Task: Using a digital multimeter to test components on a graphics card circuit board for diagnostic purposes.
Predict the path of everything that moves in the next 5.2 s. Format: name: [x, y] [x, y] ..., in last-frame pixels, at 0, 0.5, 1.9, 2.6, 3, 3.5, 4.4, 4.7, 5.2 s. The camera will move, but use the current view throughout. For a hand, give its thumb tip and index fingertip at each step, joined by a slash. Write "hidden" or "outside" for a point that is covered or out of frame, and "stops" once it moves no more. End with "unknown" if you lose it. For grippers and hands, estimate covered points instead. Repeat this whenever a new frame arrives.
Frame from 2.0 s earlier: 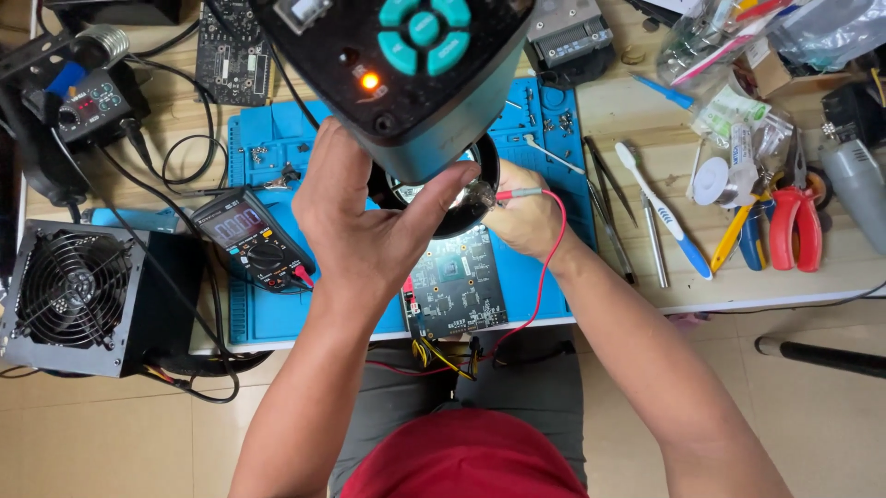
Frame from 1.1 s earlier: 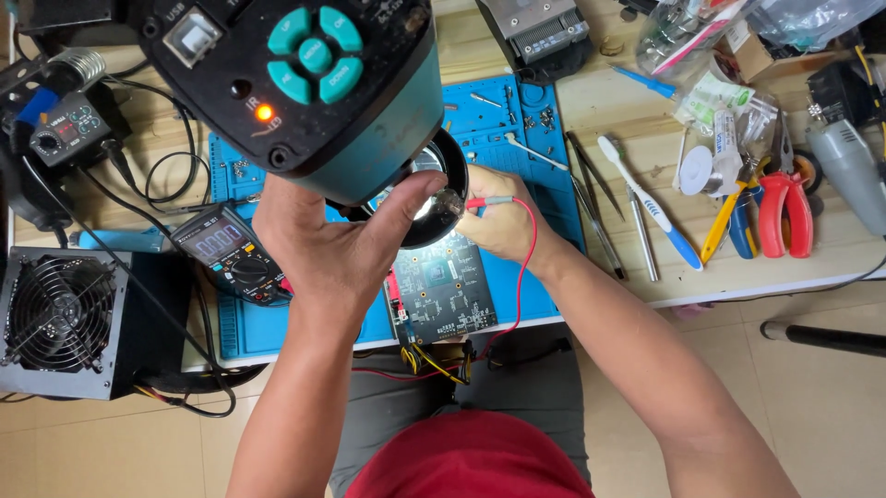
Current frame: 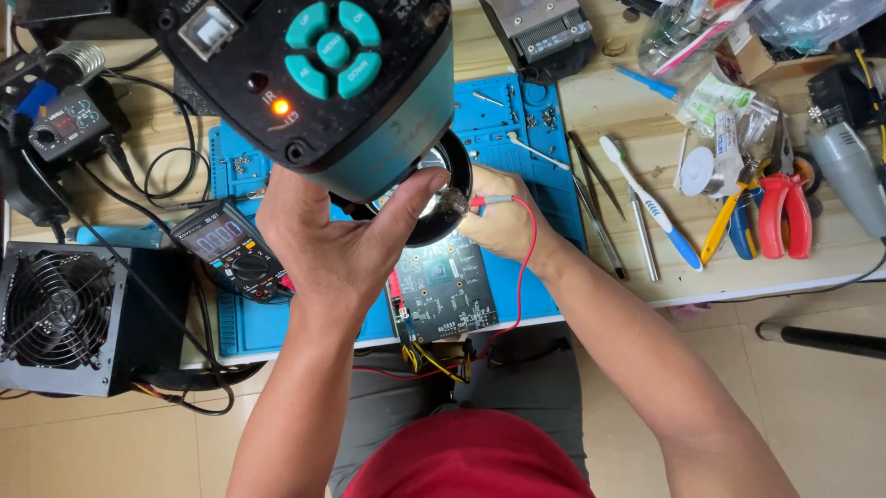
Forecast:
left hand: [435, 174]/[355, 130] [437, 173]/[353, 129] [406, 284]/[363, 233] stops
right hand: [445, 208]/[455, 206] [443, 208]/[455, 205] [439, 207]/[459, 211] [453, 204]/[474, 214] [460, 207]/[477, 215] [461, 207]/[479, 215] [446, 207]/[470, 217] stops

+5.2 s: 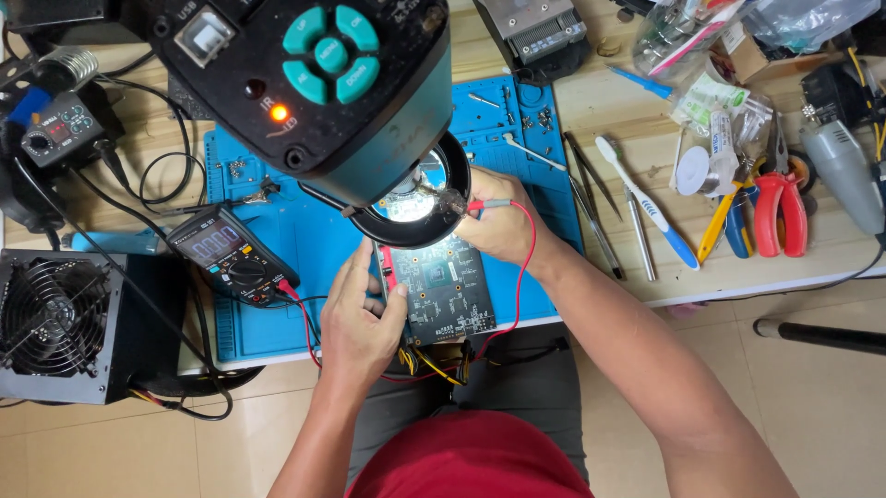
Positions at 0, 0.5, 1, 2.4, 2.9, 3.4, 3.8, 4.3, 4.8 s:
red multimeter probe: [476, 205] [476, 205] [476, 205] [477, 204] [477, 204] [493, 199] [499, 200] [497, 202] [466, 185]
left hand: [396, 287]/[363, 234] [398, 287]/[365, 233] [397, 285]/[364, 234] [398, 286]/[365, 235] [397, 284]/[365, 232] [403, 287]/[364, 235] [387, 309]/[357, 263] [364, 250]/[363, 224] [404, 254]/[383, 219]
right hand: [439, 209]/[462, 217] [438, 210]/[461, 218] [437, 208]/[464, 218] [438, 206]/[469, 217] [438, 204]/[460, 216] [428, 195]/[441, 205] [423, 205]/[434, 211] [432, 195]/[435, 199] [435, 182]/[434, 176]

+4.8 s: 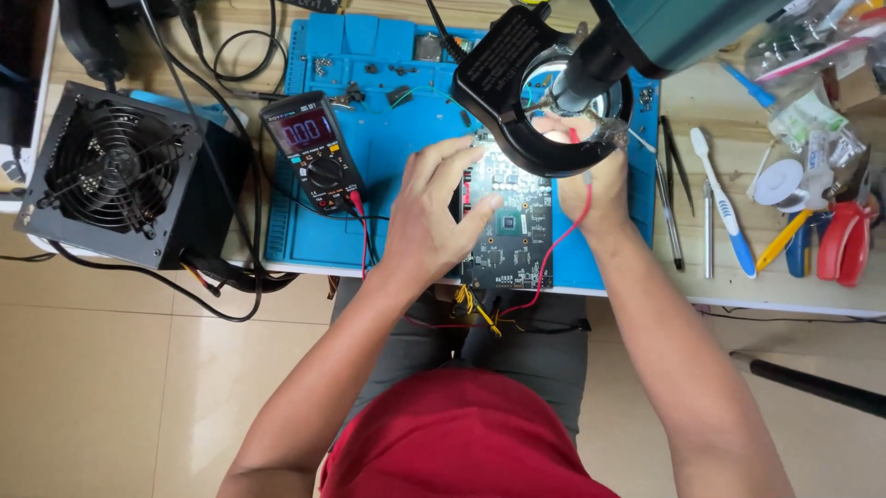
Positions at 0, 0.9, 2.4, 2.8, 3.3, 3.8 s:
red multimeter probe: [574, 141] [548, 137] [508, 179] [428, 284] [531, 290] [383, 125]
left hand: [497, 194]/[483, 154] [467, 208]/[486, 174] [333, 196]/[274, 160] [332, 199]/[276, 160] [325, 207]/[281, 170] [240, 166]/[251, 137]
right hand: [543, 130]/[543, 124] [532, 102]/[526, 100] [518, 206]/[492, 175] [395, 254]/[404, 239] [493, 256]/[494, 255] [382, 110]/[373, 98]

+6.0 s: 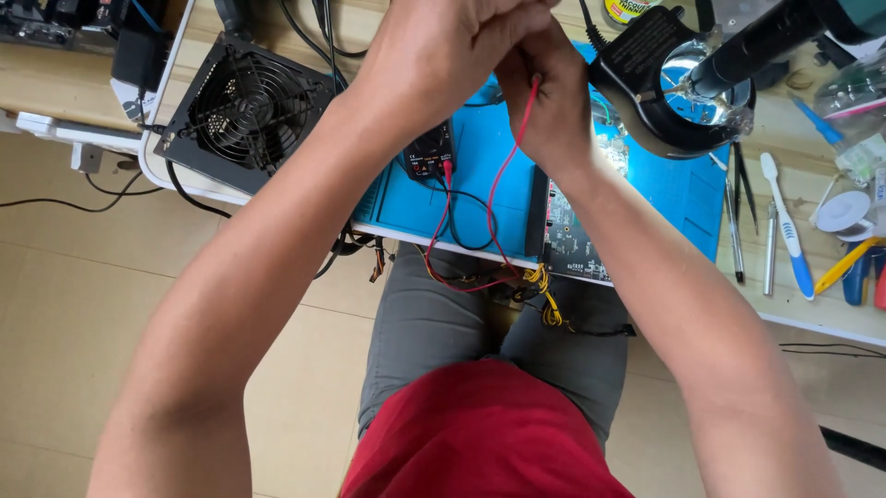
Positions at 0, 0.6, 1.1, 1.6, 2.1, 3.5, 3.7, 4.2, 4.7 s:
black digital multimeter: [429, 152] [425, 117] [443, 123] [398, 134] [435, 122] [427, 130] stops
red multimeter probe: [533, 72] [626, 263] [620, 322] [692, 364] [792, 423] [487, 172] [486, 172] [487, 172] [455, 179]
black multimeter probe: hidden [623, 200] [612, 266] [785, 423] [755, 402] [480, 139] [479, 140] [482, 137] [458, 155]
left hand: [532, 6]/[499, 31] [439, 165]/[410, 116] [466, 160]/[402, 113] [438, 164]/[387, 114] [457, 150]/[406, 104] [419, 156]/[398, 100] [419, 157]/[399, 100] [423, 158]/[402, 100] [404, 151]/[397, 100]
right hand: [490, 46]/[481, 34] [591, 215]/[585, 186] [586, 281]/[585, 262] [821, 421]/[798, 435] [753, 400]/[713, 391] [447, 143]/[455, 147] [447, 144]/[455, 145] [449, 143]/[459, 143] [425, 161]/[439, 161]

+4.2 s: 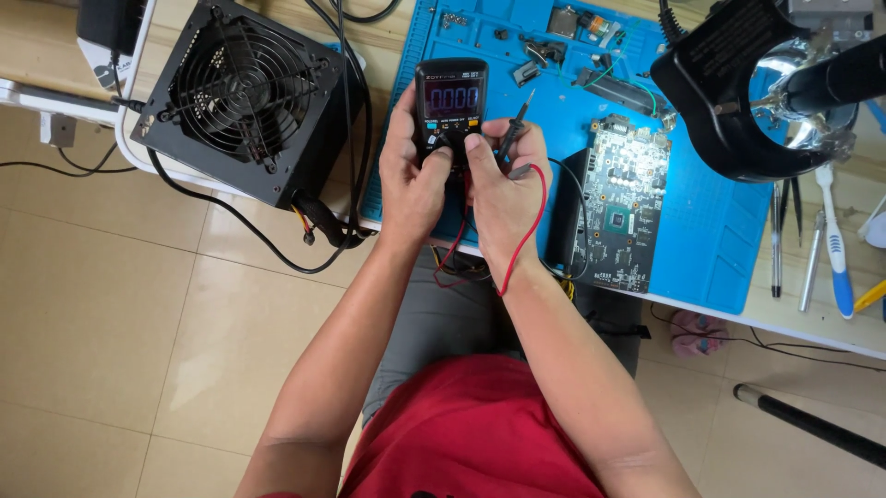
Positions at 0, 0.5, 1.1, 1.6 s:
red multimeter probe: [516, 170] [480, 177] [476, 152] [514, 145]
black multimeter probe: [514, 130] [485, 150] [484, 149] [507, 122]
left hand: [443, 150]/[421, 80] [422, 141]/[416, 80] [426, 144]/[417, 82] [447, 144]/[419, 82]
right hand: [475, 134]/[486, 134] [446, 154]/[462, 155] [451, 142]/[465, 169] [476, 128]/[487, 116]

